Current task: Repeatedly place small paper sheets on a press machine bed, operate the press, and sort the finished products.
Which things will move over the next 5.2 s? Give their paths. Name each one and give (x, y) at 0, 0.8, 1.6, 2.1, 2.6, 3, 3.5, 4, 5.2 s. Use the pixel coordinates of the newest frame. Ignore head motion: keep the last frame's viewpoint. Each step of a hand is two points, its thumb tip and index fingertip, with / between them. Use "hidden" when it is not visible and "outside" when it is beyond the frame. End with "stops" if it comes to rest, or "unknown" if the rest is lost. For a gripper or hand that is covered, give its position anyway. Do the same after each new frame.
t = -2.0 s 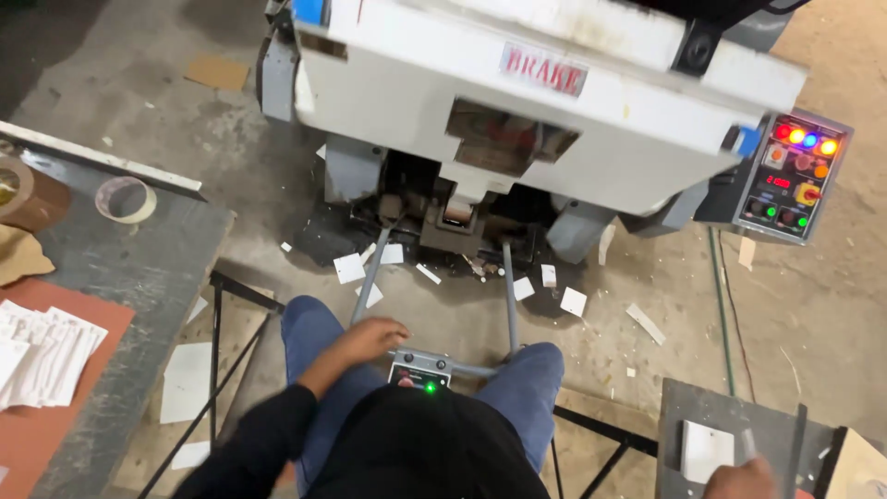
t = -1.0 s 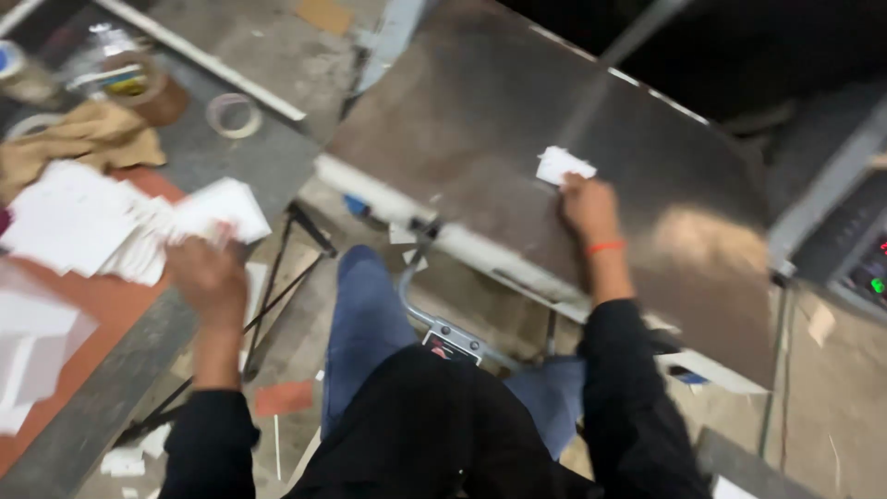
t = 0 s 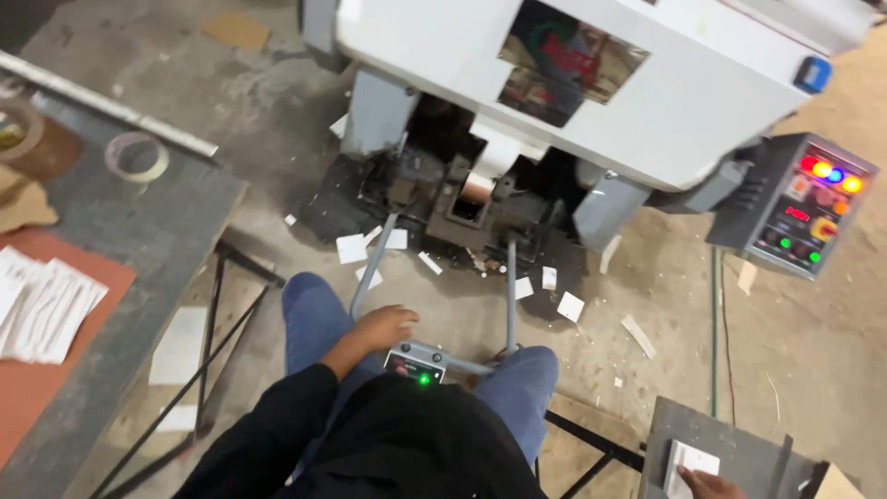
small white paper card: hidden (526, 112) (56, 261) hidden hidden hidden hidden hidden hidden
small white paper card: (693, 469) (748, 328) (500, 143) hidden hidden hidden (534, 182) (272, 251) hidden
small white paper card: hidden (733, 461) (733, 461) (733, 461) (760, 463) (750, 466) (662, 272) (493, 171) hidden
left hand: (408, 335)/(412, 325) (501, 250)/(507, 248) (104, 298)/(82, 282) (225, 282)/(228, 284) (447, 330)/(451, 319) (431, 307)/(434, 303) (541, 267)/(546, 261) (264, 282)/(275, 265) (412, 343)/(420, 326)
right hand: (683, 473)/(696, 479) (746, 372)/(744, 355) (485, 159)/(499, 147) (634, 313)/(639, 302) (700, 455)/(767, 474) (732, 473)/(746, 481) (655, 312)/(666, 290) (498, 193)/(495, 181) (666, 458)/(691, 472)

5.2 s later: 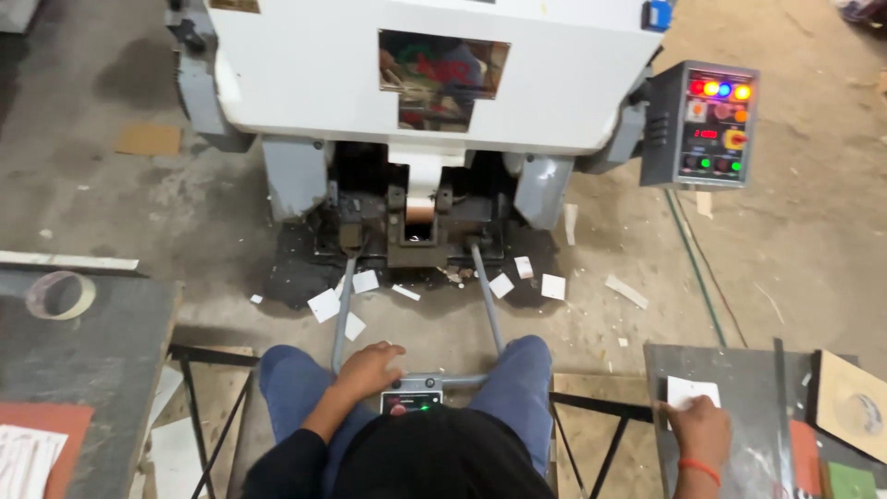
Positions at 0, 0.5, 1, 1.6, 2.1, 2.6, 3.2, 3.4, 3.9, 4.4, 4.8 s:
small white paper card: hidden hidden (412, 214) outside outside hidden hidden hidden hidden hidden hidden
small white paper card: (692, 395) (739, 365) (439, 211) (356, 137) hidden hidden (386, 121) (390, 180) (163, 328) outside hidden
small white paper card: hidden (680, 389) (680, 389) (680, 389) (680, 389) (702, 405) (701, 299) (511, 213) (393, 182) hidden hidden
small white paper card: hidden hidden hidden hidden hidden hidden (659, 394) (659, 394) (659, 394) (659, 394) (692, 401)
left hand: (396, 373)/(399, 355) (383, 329)/(393, 325) (434, 284)/(422, 233) outside (322, 399)/(320, 387) (384, 360)/(385, 355) (402, 288)/(407, 286) (426, 228)/(424, 204) (172, 353)/(167, 355) (54, 466)/(25, 457) (407, 394)/(410, 367)
right hand: (663, 399)/(690, 404) (725, 379)/(724, 378) (452, 232)/(441, 212) (356, 154)/(368, 135) (620, 354)/(662, 356) (684, 412)/(688, 419) (704, 330)/(698, 323) (534, 252)/(529, 234) (408, 204)/(402, 189) (408, 255)/(408, 248) (663, 394)/(679, 406)

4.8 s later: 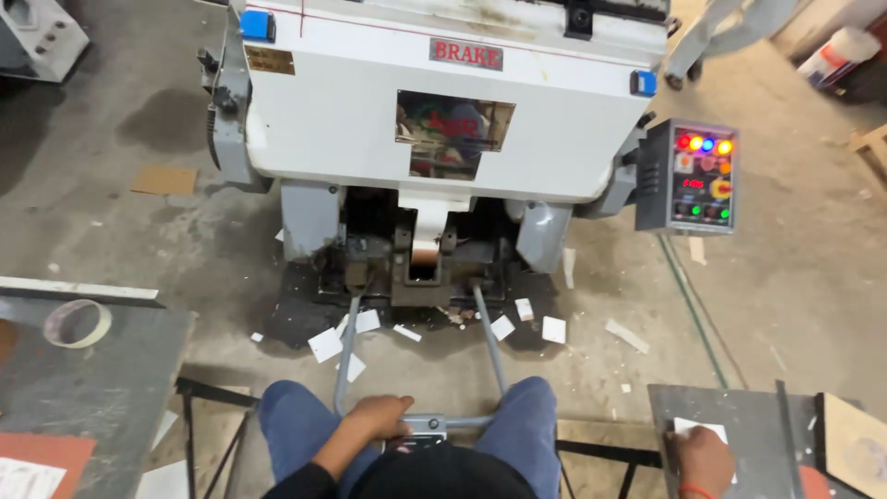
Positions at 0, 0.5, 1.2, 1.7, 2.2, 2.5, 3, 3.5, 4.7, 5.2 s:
small white paper card: hidden hidden (395, 222) outside hidden hidden hidden hidden hidden hidden
small white paper card: (700, 434) (707, 450) (433, 231) (395, 199) hidden hidden hidden (443, 164) hidden hidden
small white paper card: hidden hidden (661, 398) (661, 398) (661, 398) (706, 421) (737, 386) (745, 301) hidden hidden
left hand: (411, 429)/(414, 402) (394, 396)/(398, 386) (434, 301)/(417, 257) (59, 450)/(40, 445) (171, 402)/(157, 369) (447, 392)/(450, 363) (455, 354)/(457, 330) (421, 325)/(431, 323) unknown
right hand: (670, 430)/(687, 444) (682, 447)/(690, 443) (462, 255)/(449, 233) (389, 221)/(398, 201) (640, 281)/(685, 256) (670, 421)/(690, 431) (713, 395)/(716, 397) (738, 333)/(744, 321) (535, 219)/(543, 200) (684, 400)/(711, 418)

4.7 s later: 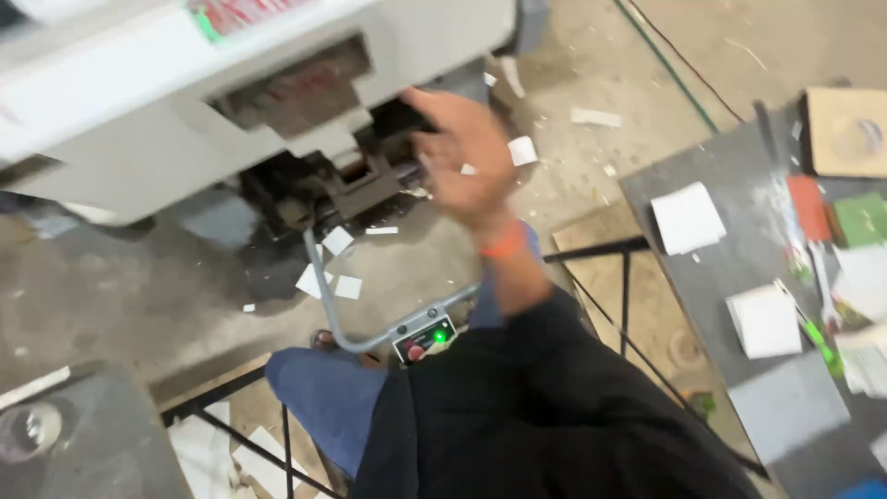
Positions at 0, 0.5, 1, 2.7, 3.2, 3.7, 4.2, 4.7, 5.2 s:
small white paper card: (687, 218) (674, 177) (688, 176) hidden hidden hidden (285, 251) outside hidden
small white paper card: hidden hidden hidden hidden hidden hidden (373, 186) (300, 178) hidden
right hand: (423, 127)/(421, 97) (640, 202)/(666, 207) (654, 190)/(661, 185) unknown

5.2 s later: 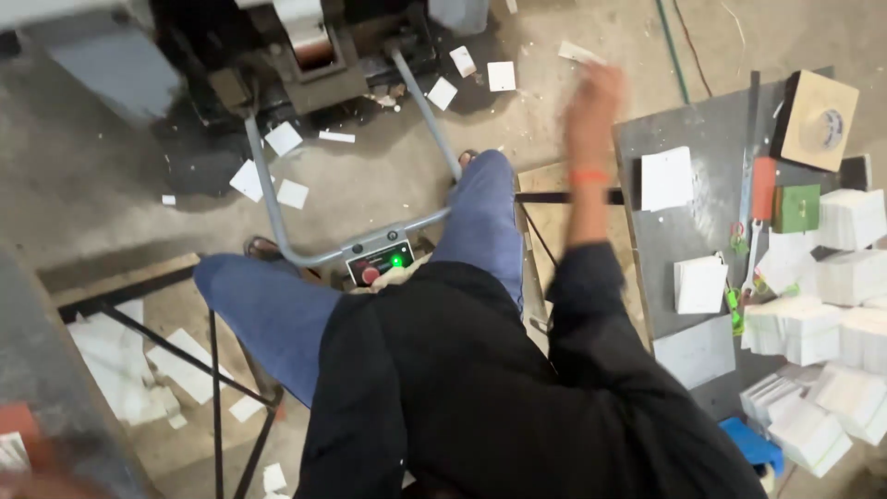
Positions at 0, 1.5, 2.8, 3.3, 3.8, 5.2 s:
small white paper card: hidden (354, 98) outside outside outside hidden
small white paper card: hidden (401, 105) hidden hidden outside hidden
left hand: (62, 433)/(56, 416) (406, 170)/(378, 127) (272, 316)/(272, 313) (355, 303)/(353, 300) (344, 192)/(348, 186) (216, 299)/(207, 282)
right hand: (576, 100)/(582, 82) (435, 139)/(424, 110) unknown

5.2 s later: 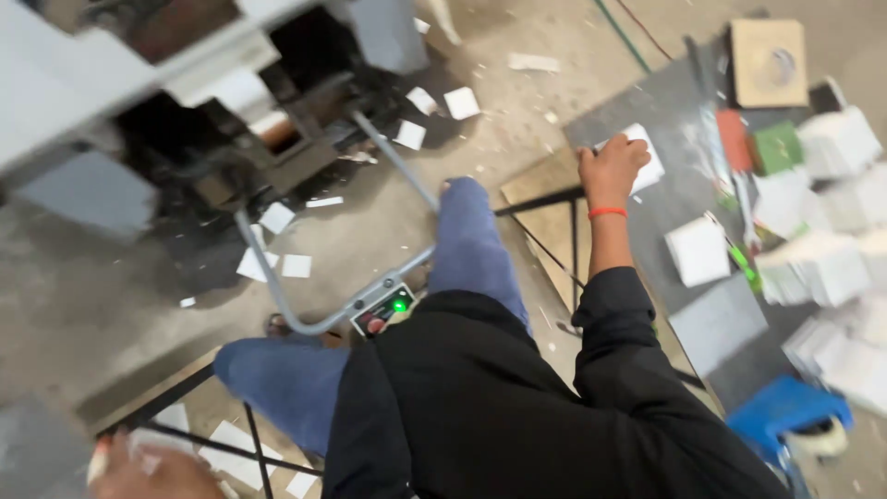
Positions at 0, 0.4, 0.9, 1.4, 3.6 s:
small white paper card: (633, 155) (609, 154) (620, 168) (352, 101) hidden
left hand: (160, 416)/(145, 402) (359, 315)/(358, 307) (321, 292)/(322, 285) (283, 181)/(257, 153) (260, 322)/(254, 300)
right hand: (579, 143)/(601, 137) (604, 153)/(611, 152) (634, 171)/(632, 155) (395, 150)/(361, 116) unknown

